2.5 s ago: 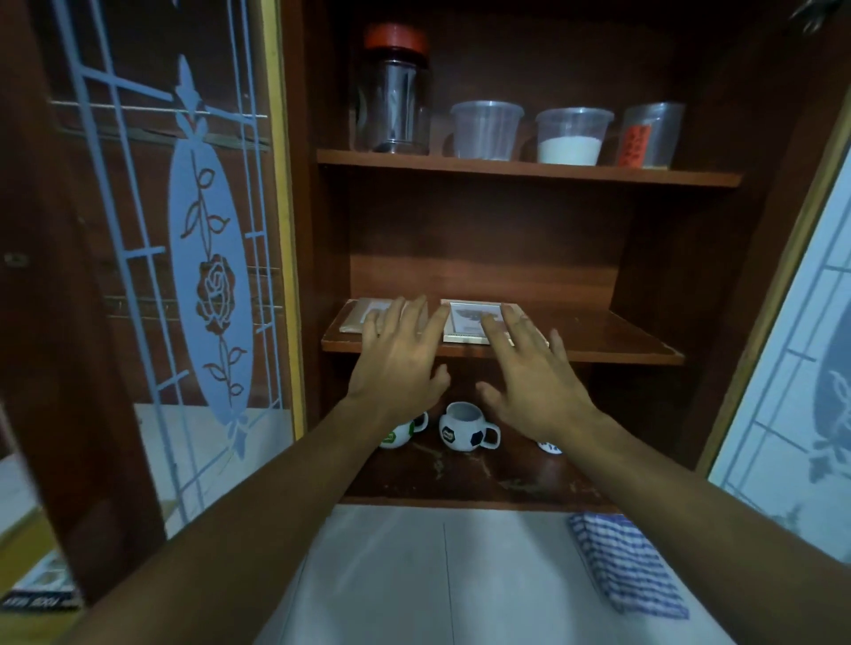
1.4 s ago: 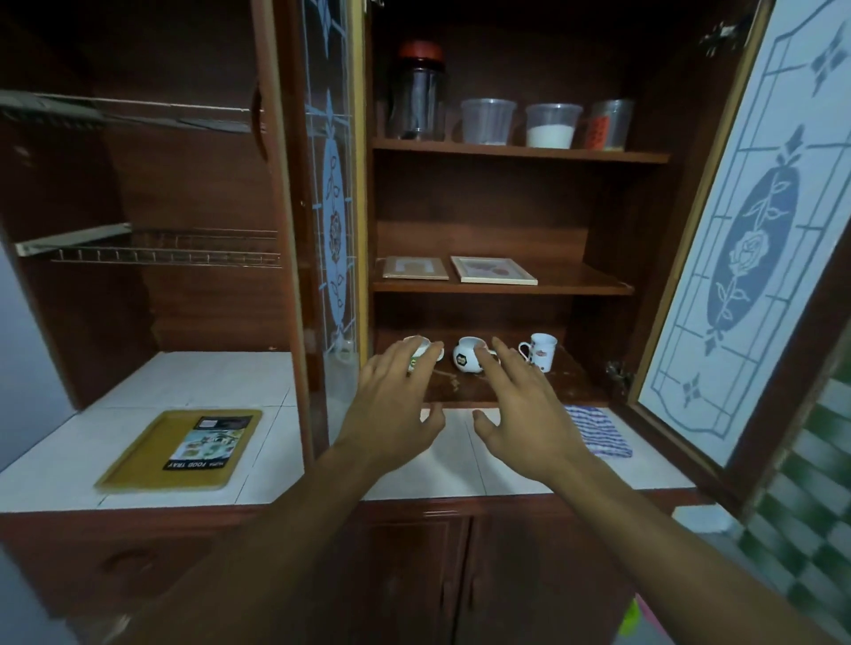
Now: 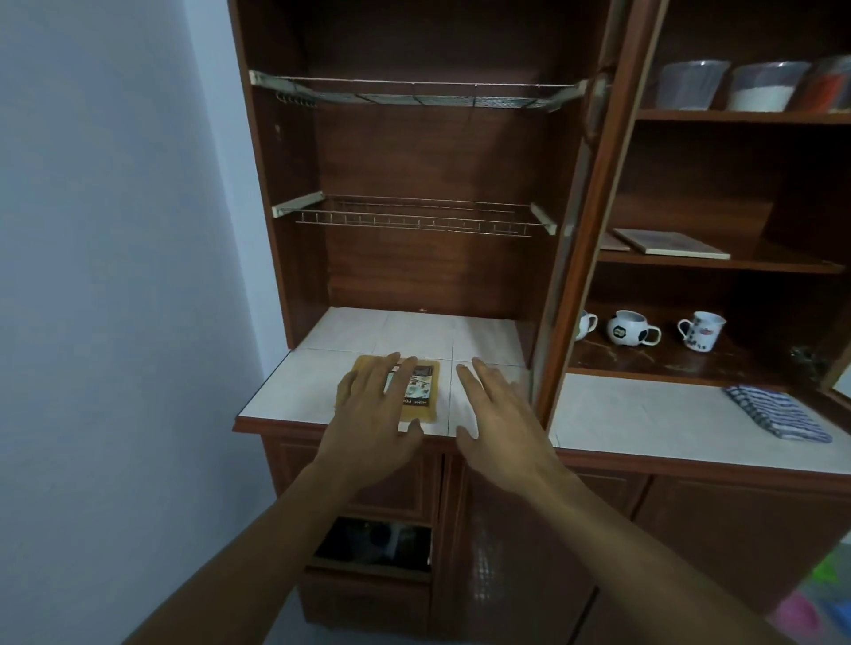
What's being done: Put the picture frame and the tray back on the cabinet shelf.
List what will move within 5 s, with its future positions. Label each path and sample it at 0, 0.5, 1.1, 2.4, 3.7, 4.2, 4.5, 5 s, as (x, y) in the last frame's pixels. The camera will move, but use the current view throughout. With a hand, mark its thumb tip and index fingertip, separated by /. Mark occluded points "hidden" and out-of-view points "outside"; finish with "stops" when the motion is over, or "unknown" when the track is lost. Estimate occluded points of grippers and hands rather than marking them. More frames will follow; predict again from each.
yellow food tray with label: (406, 387) (406, 387) (406, 387) (390, 390) (386, 372) (388, 351) (384, 347) (387, 360)
left hand: (419, 423)/(410, 362) (369, 392)/(371, 342) (379, 384)/(374, 355) (349, 373)/(348, 376) (341, 351)/(345, 344) (335, 334)/(341, 326) (328, 325)/(336, 319) (314, 337)/(326, 323)
right hand: (455, 421)/(461, 356) (413, 387)/(424, 336) (410, 384)/(423, 348) (422, 377)/(432, 388) (429, 364)/(427, 358) (437, 347)/(423, 338) (440, 343)/(425, 338) (455, 360)/(436, 354)

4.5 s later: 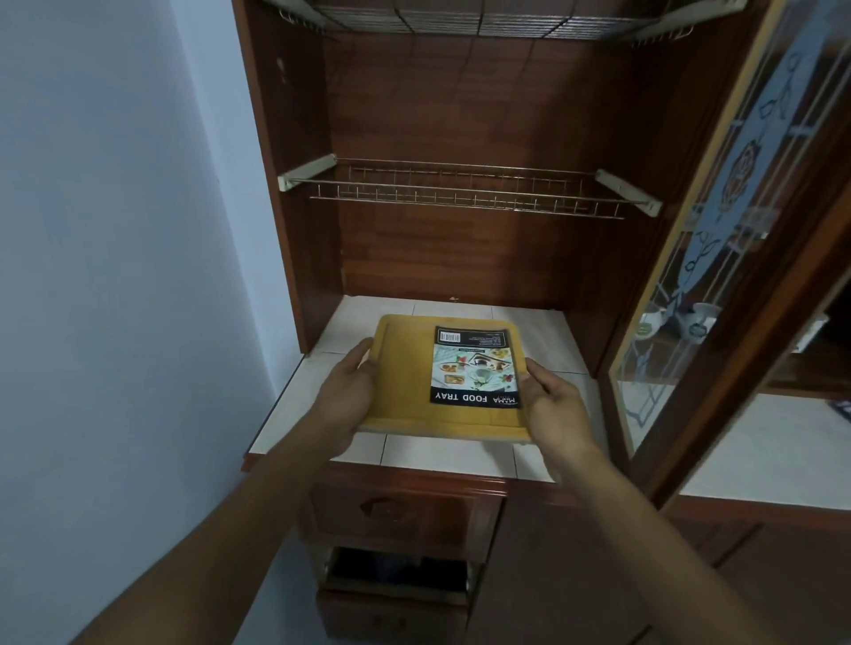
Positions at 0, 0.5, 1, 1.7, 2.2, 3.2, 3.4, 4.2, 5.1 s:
yellow food tray with label: (445, 376) (477, 428) (668, 552) outside outside outside outside outside outside
left hand: (370, 348)/(376, 335) (367, 389)/(379, 360) (495, 495)/(496, 445) (826, 582)/(784, 509) outside outside outside outside outside
right hand: (524, 373)/(506, 368) (581, 423)/(557, 417) (795, 522)/(737, 488) outside outside outside outside outside outside

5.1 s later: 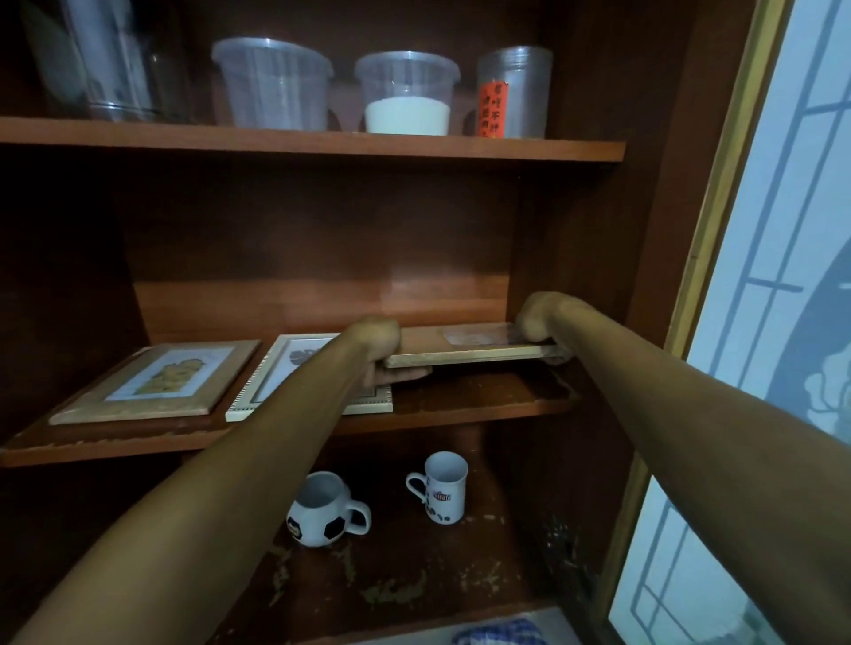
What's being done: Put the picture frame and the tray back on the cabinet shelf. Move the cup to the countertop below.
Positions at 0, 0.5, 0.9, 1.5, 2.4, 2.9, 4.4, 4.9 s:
yellow food tray with label: (463, 343) (465, 351) (467, 357) (470, 366) stops

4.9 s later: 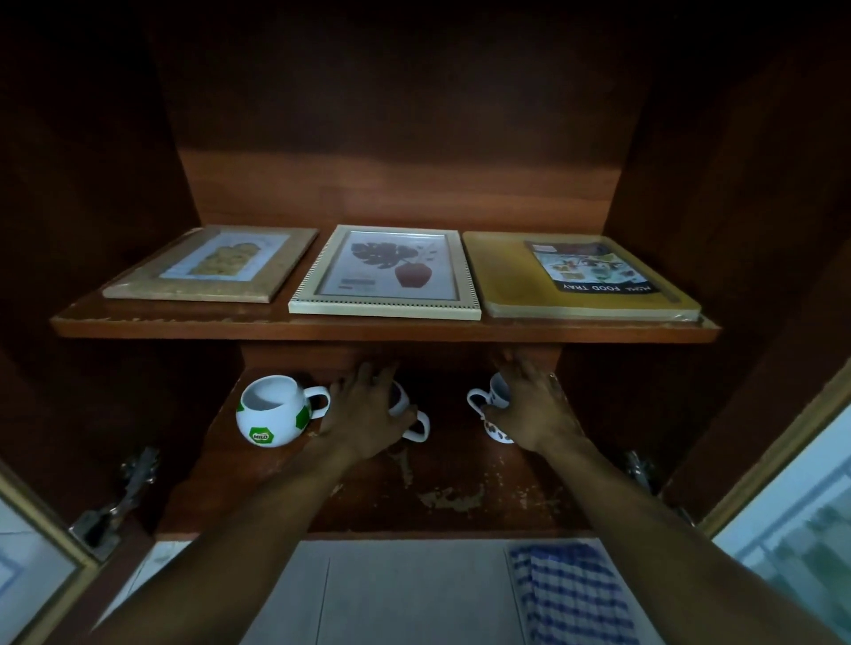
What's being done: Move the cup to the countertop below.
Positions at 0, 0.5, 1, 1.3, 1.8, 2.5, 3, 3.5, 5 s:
round white mug with black soccer pattern: (396, 412) (388, 409) (388, 408) (386, 398) (368, 422) outside outside hidden hidden
tall white printed mug: (500, 408) (500, 408) (502, 406) (509, 410) (515, 420) (532, 519) outside outside hidden
left hand: (415, 408)/(394, 358) (411, 401)/(384, 376) (411, 396)/(384, 379) (409, 385)/(383, 364) (405, 396)/(377, 367) (391, 514)/(353, 457) outside/(218, 530) outside unknown
right hand: (481, 407)/(493, 352) (483, 407)/(504, 371) (484, 407)/(506, 374) (488, 410)/(511, 376) (488, 419)/(520, 383) (499, 536)/(539, 453) outside/(490, 558) outside unknown

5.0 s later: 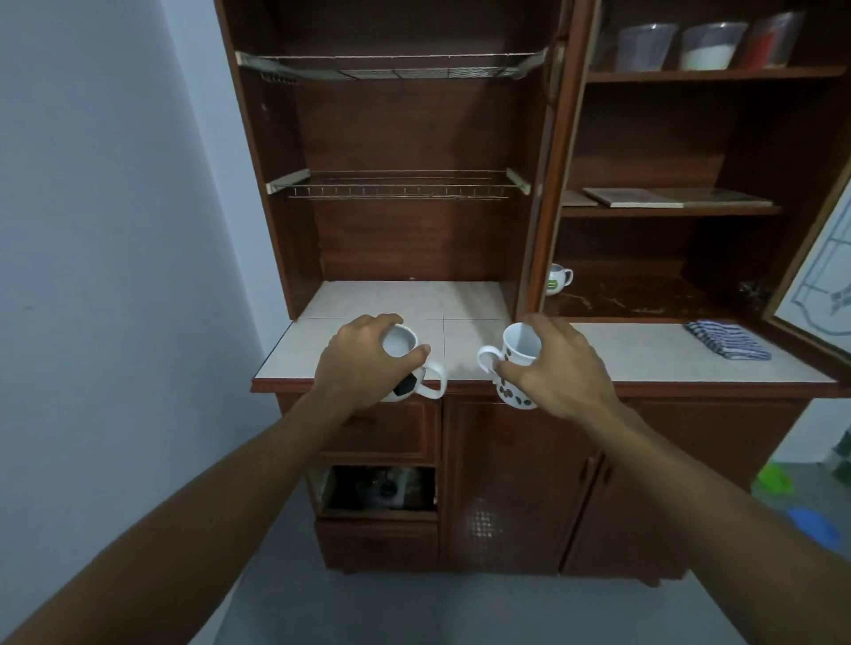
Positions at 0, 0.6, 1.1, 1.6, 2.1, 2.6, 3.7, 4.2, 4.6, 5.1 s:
round white mug with black soccer pattern: (400, 362) (353, 332) (343, 310) (342, 290) stops
tall white printed mug: (519, 364) (446, 332) (422, 311) (416, 296) (415, 285) (407, 281) (397, 283) stops
left hand: (426, 344)/(400, 325) (374, 316)/(352, 298) (360, 296)/(344, 282) (358, 281)/(344, 273) (362, 278)/(348, 271) (357, 283)/(350, 275) (359, 286)/(346, 275) (361, 275)/(345, 263) (364, 269)/(352, 253) (381, 277)/(377, 247)
right hand: (489, 354)/(519, 321) (422, 324)/(448, 291) (401, 306)/(426, 281) (395, 288)/(423, 273) (398, 279)/(420, 268) (393, 276)/(412, 267) (383, 280)/(403, 270) (379, 277)/(400, 261) (386, 273)/(401, 256) (394, 266)/(405, 238)

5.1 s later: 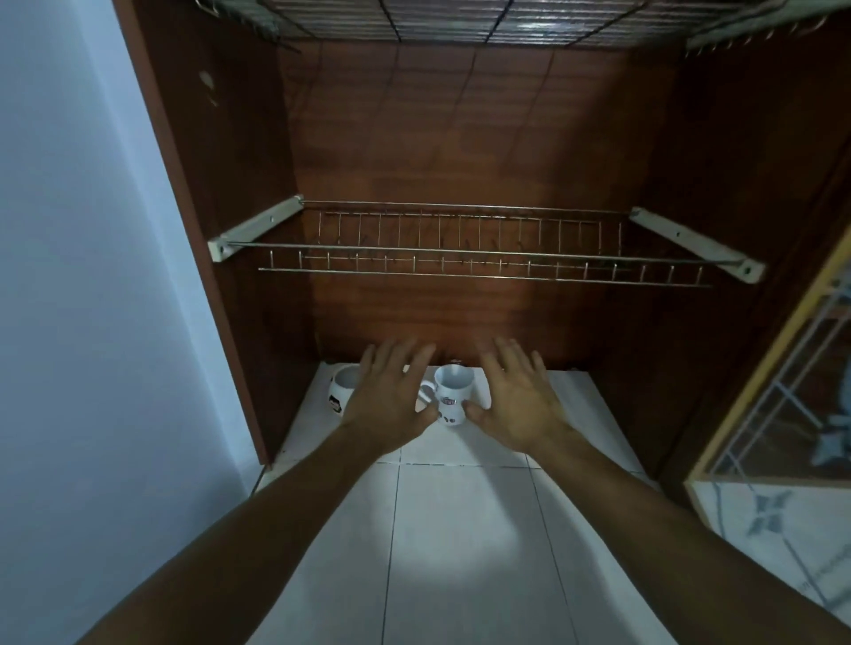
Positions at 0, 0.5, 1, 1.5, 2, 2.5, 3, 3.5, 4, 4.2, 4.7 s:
left hand: (432, 411)/(425, 354) (430, 474)/(428, 399) (456, 626)/(446, 511) outside unknown
right hand: (460, 396)/(479, 336) (479, 475)/(503, 388) outside/(555, 506) outside unknown

